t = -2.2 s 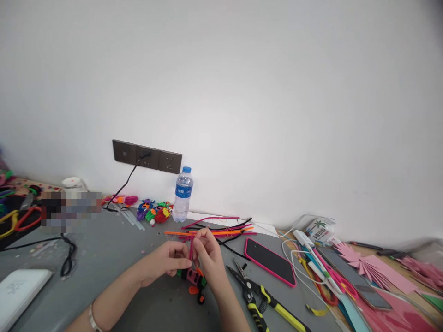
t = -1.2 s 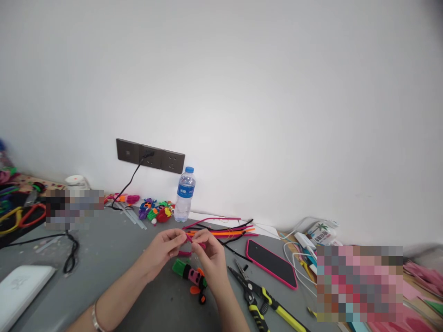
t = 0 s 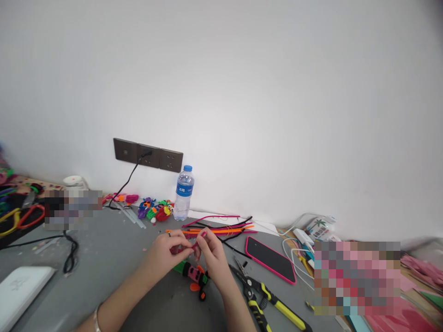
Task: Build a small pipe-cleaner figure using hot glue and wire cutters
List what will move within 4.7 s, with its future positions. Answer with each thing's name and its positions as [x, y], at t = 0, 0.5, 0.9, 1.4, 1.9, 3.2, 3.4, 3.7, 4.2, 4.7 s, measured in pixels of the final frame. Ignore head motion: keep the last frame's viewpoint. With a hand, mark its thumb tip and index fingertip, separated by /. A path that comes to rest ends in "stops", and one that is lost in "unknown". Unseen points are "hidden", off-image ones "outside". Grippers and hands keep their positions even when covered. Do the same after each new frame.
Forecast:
short magenta pipe cleaner: [196, 243] [193, 242] [195, 244] [193, 249] [194, 246] [193, 241] [192, 240] [191, 238] [193, 249] [191, 251]
left hand: [192, 249]/[192, 253] [190, 243]/[191, 251] [193, 245]/[189, 259] [196, 261]/[188, 268] [194, 253]/[185, 262] [191, 243]/[190, 245] [190, 242]/[189, 246] [188, 237]/[185, 245] [194, 249]/[188, 260] [194, 256]/[186, 263]
right hand: [199, 235]/[198, 244] [197, 236]/[197, 242] [197, 237]/[194, 249] [192, 246]/[194, 252] [195, 242]/[196, 247] [195, 239]/[194, 245] [197, 238]/[195, 242] [196, 238]/[195, 241] [198, 243]/[195, 245] [195, 244]/[195, 249]

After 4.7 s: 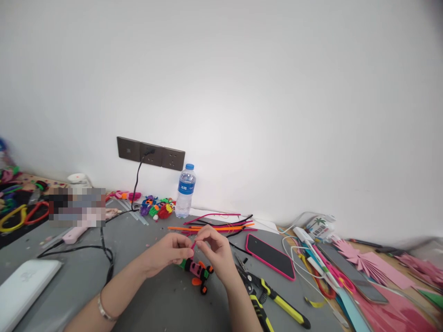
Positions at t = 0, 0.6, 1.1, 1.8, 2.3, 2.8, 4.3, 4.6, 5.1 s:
short magenta pipe cleaner: [193, 246] [192, 235] [194, 238] [194, 238] [194, 237] [196, 240] [196, 249] [195, 245] [195, 240]
left hand: [197, 250]/[188, 258] [191, 230]/[190, 237] [191, 238]/[194, 235] [192, 238]/[191, 241] [190, 236]/[190, 239] [197, 238]/[195, 248] [198, 247]/[196, 257] [197, 245]/[195, 256] [195, 243]/[196, 245]

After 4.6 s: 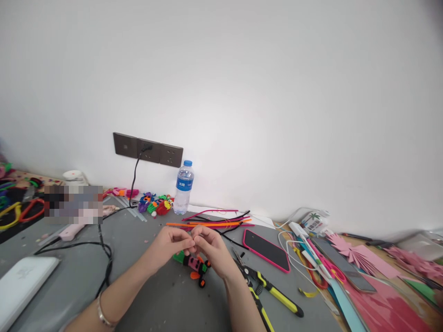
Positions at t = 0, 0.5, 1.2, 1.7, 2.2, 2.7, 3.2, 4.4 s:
short magenta pipe cleaner: [193, 241] [193, 235] [200, 230] [199, 231] [192, 237] [190, 238] [191, 239] [190, 234]
short magenta pipe cleaner: hidden hidden [183, 243] [187, 226] [190, 225] [194, 225] [198, 227] [200, 234]
left hand: [196, 240]/[194, 251] [193, 238]/[194, 240] [177, 242]/[179, 244] [182, 227]/[181, 233] [192, 230]/[188, 232] [193, 233]/[190, 233] [194, 236]/[192, 235] [190, 233]/[190, 230]
right hand: [196, 236]/[194, 241] [195, 231]/[194, 233] [201, 226]/[199, 231] [203, 225]/[201, 225] [194, 233]/[193, 233] stops

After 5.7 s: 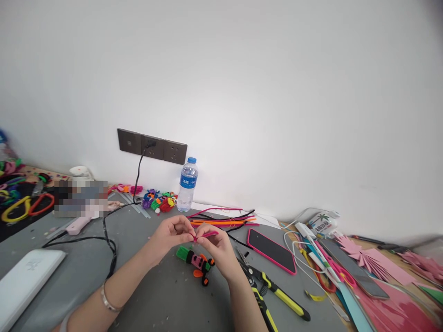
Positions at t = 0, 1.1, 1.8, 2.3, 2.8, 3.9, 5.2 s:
short magenta pipe cleaner: [195, 239] [201, 227] [195, 231] [198, 247] [199, 231] [191, 226] [199, 233]
short magenta pipe cleaner: [206, 235] [214, 233] [206, 236] [204, 238] [210, 233] [197, 236] hidden
left hand: [195, 235]/[190, 232] [189, 239]/[189, 236] [197, 228]/[193, 236] [201, 251]/[194, 259] [197, 234]/[196, 231] [193, 224]/[193, 228] [200, 233]/[199, 235]
right hand: [198, 237]/[197, 240] [202, 230]/[205, 233] [196, 233]/[196, 233] [198, 243]/[200, 245] [203, 231]/[208, 232] [193, 233]/[193, 237] [203, 233]/[205, 235]

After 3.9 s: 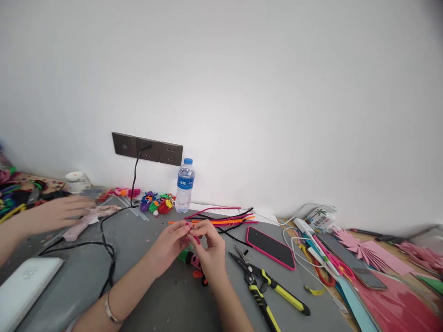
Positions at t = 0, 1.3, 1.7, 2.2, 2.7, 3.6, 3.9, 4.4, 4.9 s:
short magenta pipe cleaner: [189, 227] [197, 234] [193, 227] stops
left hand: [190, 225]/[190, 229] [198, 234]/[197, 235] [194, 231]/[193, 228] [191, 231]/[194, 231] [188, 231]/[194, 233] [193, 225]/[190, 238] [191, 225]/[190, 236] stops
right hand: [190, 234]/[191, 238] [201, 233]/[203, 235] [197, 230]/[199, 231] [196, 228]/[197, 232] [195, 228]/[196, 231] [199, 231]/[194, 234] [198, 234]/[192, 233] [196, 234]/[191, 238] [195, 234]/[192, 238]

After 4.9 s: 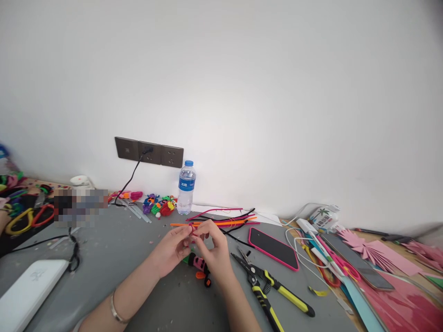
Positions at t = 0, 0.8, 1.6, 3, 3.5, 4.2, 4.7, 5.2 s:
short magenta pipe cleaner: [193, 231] [193, 235] [195, 251] [194, 238] [199, 251] [190, 229] [191, 228] [196, 232]
left hand: [191, 226]/[190, 234] [194, 232]/[192, 241] [198, 251]/[192, 260] [197, 239]/[191, 249] [201, 250]/[195, 257] [189, 232]/[183, 240] [191, 229]/[188, 237] [195, 235]/[192, 246]
right hand: [196, 235]/[194, 239] [200, 235]/[197, 239] [198, 247]/[195, 249] [195, 236]/[195, 239] [198, 244]/[200, 250] [194, 231]/[190, 230] [195, 230]/[193, 228] [198, 230]/[198, 234]

